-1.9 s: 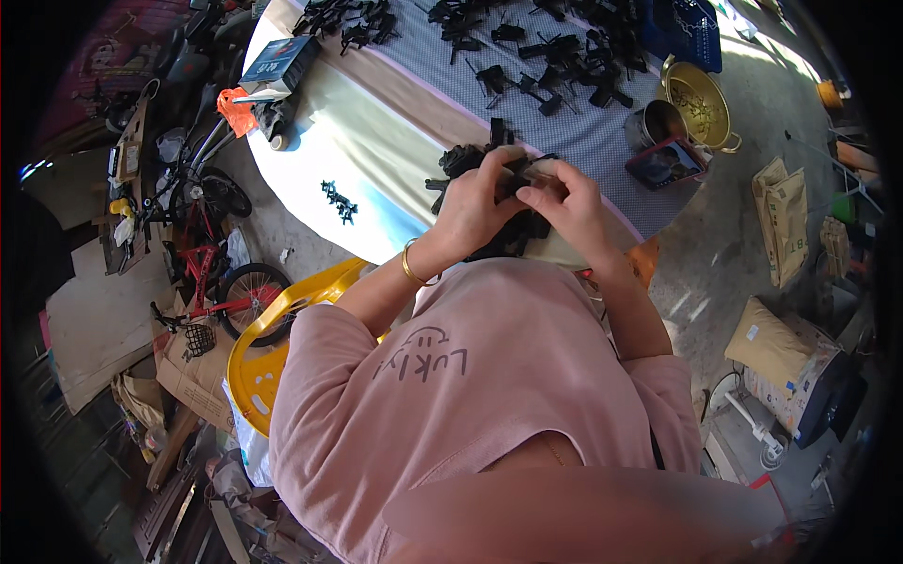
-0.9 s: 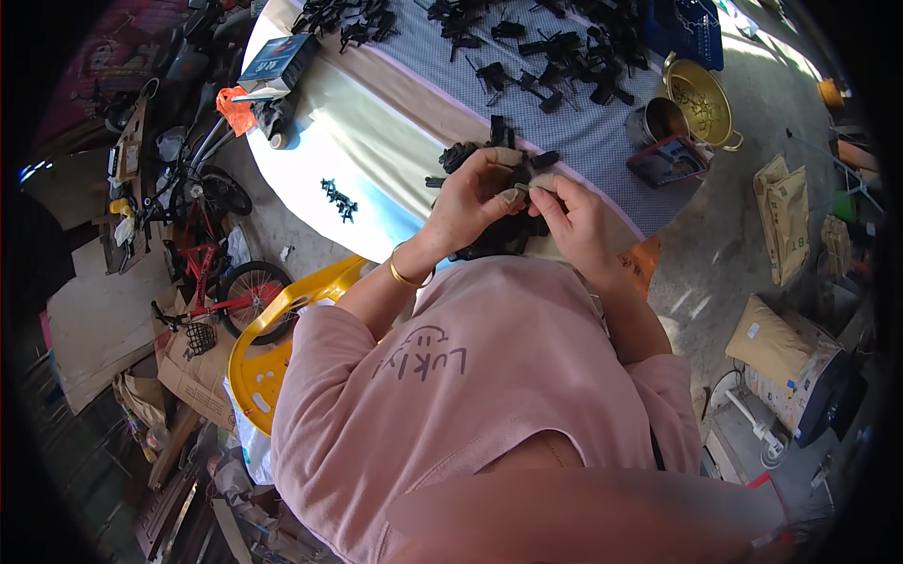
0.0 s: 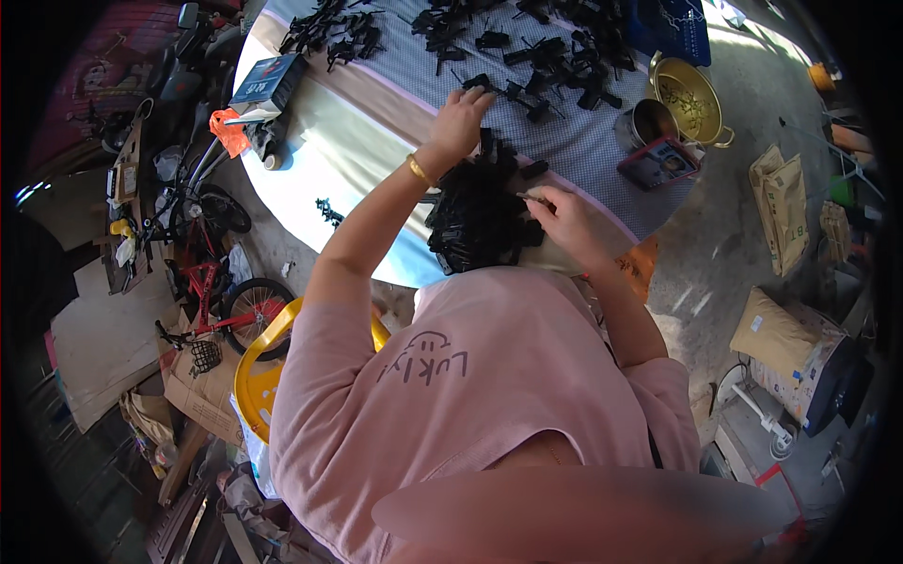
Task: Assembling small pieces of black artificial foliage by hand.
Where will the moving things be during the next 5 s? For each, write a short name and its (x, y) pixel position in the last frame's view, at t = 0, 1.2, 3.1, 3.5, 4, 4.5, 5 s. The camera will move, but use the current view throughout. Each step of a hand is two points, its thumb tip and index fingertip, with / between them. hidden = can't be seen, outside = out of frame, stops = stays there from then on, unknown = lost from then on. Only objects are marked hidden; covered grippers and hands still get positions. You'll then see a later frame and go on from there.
black plastic foliage sprig: (476, 90) (512, 186) (520, 196) (516, 190) (486, 181) hidden hidden
black plastic foliage sprig: (536, 110) (536, 110) (536, 110) (536, 110) (536, 110) (522, 114) (495, 158)
left hand: (484, 117)/(496, 100) (524, 216)/(521, 164) (514, 213)/(513, 200) (515, 201)/(514, 181) (497, 192)/(496, 173) (501, 190)/(490, 139) (507, 181)/(497, 145)
right hand: (531, 202)/(530, 196) (513, 193)/(524, 186) (536, 203)/(527, 190) (530, 197)/(525, 200) (522, 160)/(518, 151) (523, 126)/(526, 118) (516, 172)/(508, 170)

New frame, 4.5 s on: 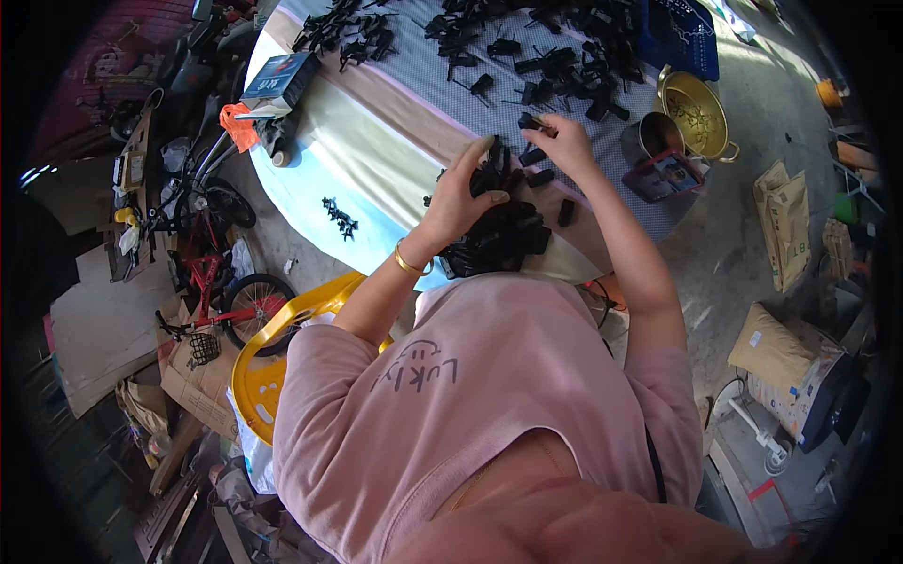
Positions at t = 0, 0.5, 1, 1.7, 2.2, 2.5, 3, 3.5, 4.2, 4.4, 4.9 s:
black plastic foliage sprig: (531, 123) (502, 167) (508, 180) (481, 154) (514, 194) (503, 190) (501, 196) hidden hidden hidden hidden
black plastic foliage sprig: hidden hidden hidden hidden (534, 98) (534, 98) (534, 98) (531, 95) (533, 159) (538, 179) (521, 186)
left hand: (507, 198)/(498, 147) (513, 189)/(504, 152) (508, 190)/(505, 161) (479, 161)/(488, 141) (509, 200)/(519, 169) (516, 206)/(517, 176) (510, 200)/(508, 184) (536, 114)/(524, 92) (531, 172)/(537, 144) (539, 201)/(543, 166) (528, 199)/(526, 175)
right hand: (531, 134)/(534, 126) (522, 180)/(514, 178) (522, 184)/(519, 191) (523, 195)/(524, 183) (517, 203)/(527, 190) (522, 192)/(521, 196) (517, 192)/(510, 201) (533, 203)/(535, 194) (536, 184)/(545, 170) (534, 182)/(543, 175) (538, 194)/(530, 200)

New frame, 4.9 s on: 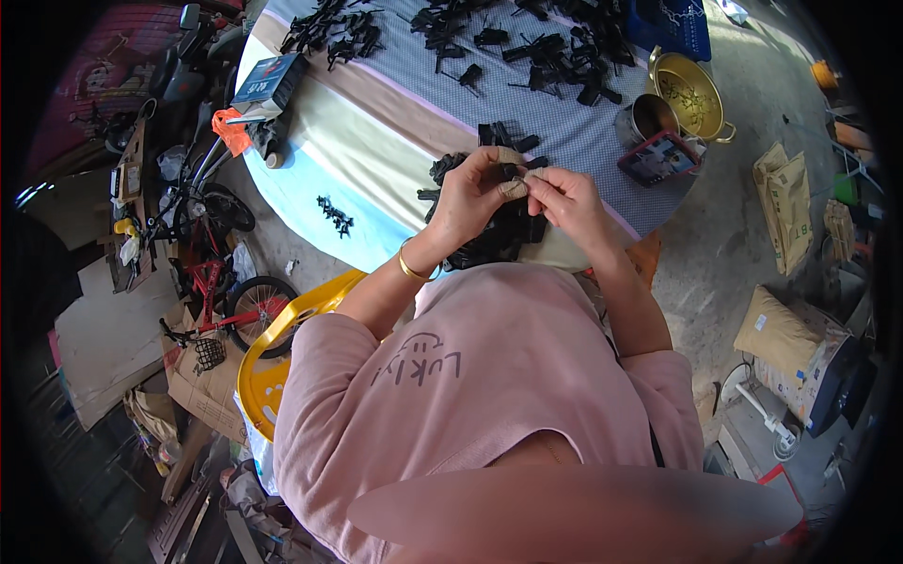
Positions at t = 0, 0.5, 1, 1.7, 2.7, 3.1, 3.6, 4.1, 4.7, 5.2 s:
black plastic foliage sprig: (512, 173) (511, 171) (521, 209) (510, 180) hidden hidden hidden hidden hidden hidden
black plastic foliage sprig: (470, 75) (470, 75) (470, 75) (470, 75) (463, 66) (533, 141) (519, 169) (514, 172) (518, 168) (519, 185)
left hand: (519, 186)/(516, 162) (519, 191)/(510, 146) (512, 228)/(521, 193) (513, 194)/(511, 171) (479, 77)/(479, 55) (530, 155)/(532, 129) (518, 181)/(517, 151) (515, 181)/(512, 162) (521, 181)/(512, 152) (504, 175)/(519, 157)
right hand: (530, 181)/(522, 188) (527, 180)/(527, 177) (530, 206)/(526, 193) (528, 191)/(523, 194) (529, 191)/(531, 184) (531, 166)/(542, 152) (535, 171)/(533, 167) (530, 179)/(525, 185) (536, 177)/(528, 177) (525, 199)/(538, 183)

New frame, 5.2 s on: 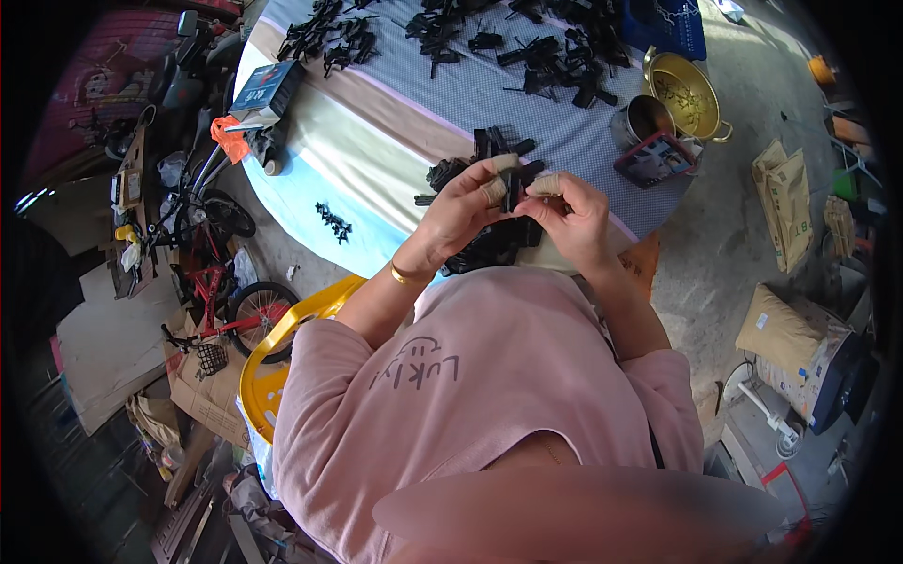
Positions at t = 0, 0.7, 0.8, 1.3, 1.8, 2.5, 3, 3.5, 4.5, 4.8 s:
black plastic foliage sprig: hidden hidden hidden (535, 85) (526, 90) (544, 119) (518, 191) (508, 180) (515, 196) (507, 184)
left hand: (499, 180)/(514, 162) (511, 198)/(510, 167) (508, 196)/(506, 168) (511, 184)/(520, 164) (521, 111)/(524, 106) (537, 134)/(538, 130) (514, 193)/(518, 185) (512, 189)/(510, 166) (524, 210)/(533, 172) (519, 199)/(518, 165)
right hand: (520, 204)/(533, 188) (522, 191)/(515, 196) (520, 192)/(513, 196) (545, 181)/(542, 178) (560, 182)/(556, 177) (575, 160)/(572, 151) (529, 190)/(521, 177) (531, 187)/(526, 186) (517, 195)/(532, 184) (529, 189)/(521, 195)

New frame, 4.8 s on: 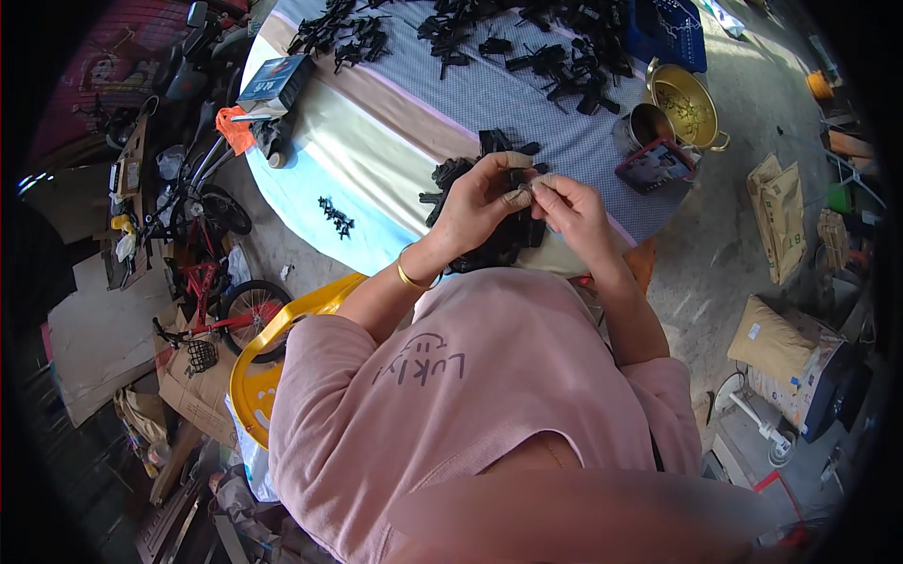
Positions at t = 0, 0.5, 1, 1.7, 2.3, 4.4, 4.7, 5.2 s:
black plastic foliage sprig: hidden hidden (556, 95) (540, 165) (533, 173) (506, 191) hidden hidden
bunch of black foliage pieces: hidden hidden hidden hidden hidden (586, 86) (586, 86) (575, 70)
left hand: (527, 195)/(527, 164) (515, 199)/(520, 187) (560, 111)/(554, 88) (543, 180)/(542, 156) (530, 182)/(529, 164) (510, 196)/(514, 173) (553, 127)/(556, 93) (595, 110)/(597, 85)
right hand: (536, 187)/(528, 193) (528, 194)/(524, 200) (548, 199)/(545, 200) (544, 175)/(551, 165) (543, 180)/(537, 186) (543, 183)/(538, 185) (556, 189)/(552, 187) (559, 204)/(555, 201)

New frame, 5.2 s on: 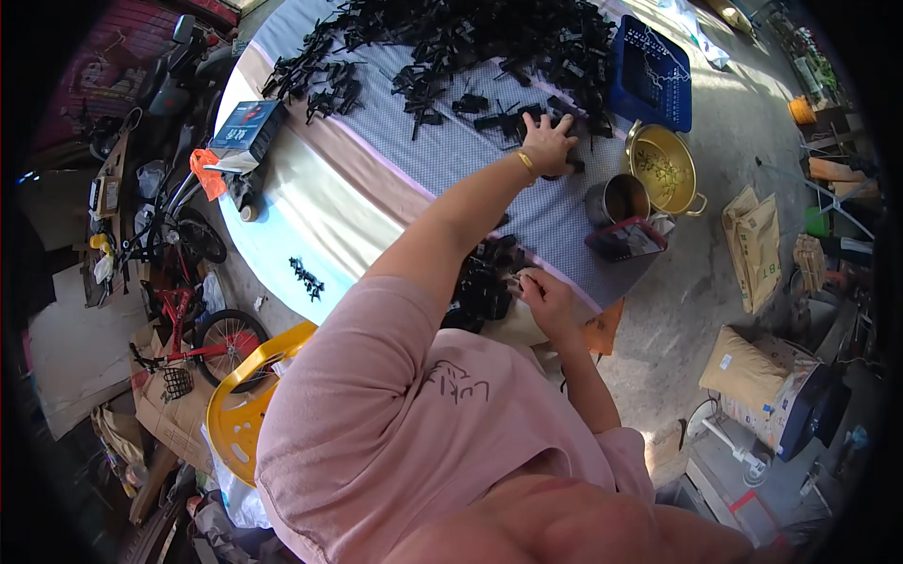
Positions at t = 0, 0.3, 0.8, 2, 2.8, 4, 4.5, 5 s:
bunch of black foliage pieces: (553, 130) (489, 141) (473, 160) stops
black plastic foliage sprig: hidden hidden (445, 108) (479, 295) (464, 296) (462, 296) (439, 272) hidden
black plastic foliage sprig: hidden hidden hidden hidden hidden hidden (476, 213) (456, 246)
left hand: (571, 171)/(575, 143) (502, 170)/(509, 152) (446, 112)/(448, 106) (495, 308)/(484, 285) (477, 323)/(459, 272) (463, 309)/(456, 292) (452, 285)/(444, 264) (440, 260)/(434, 225)
right hand: (525, 280)/(522, 275) (507, 285)/(506, 280) (494, 302)/(496, 294) (501, 297)/(492, 300) (470, 301)/(470, 287) (476, 304)/(471, 303) (474, 222)/(476, 211) (465, 240)/(466, 231)

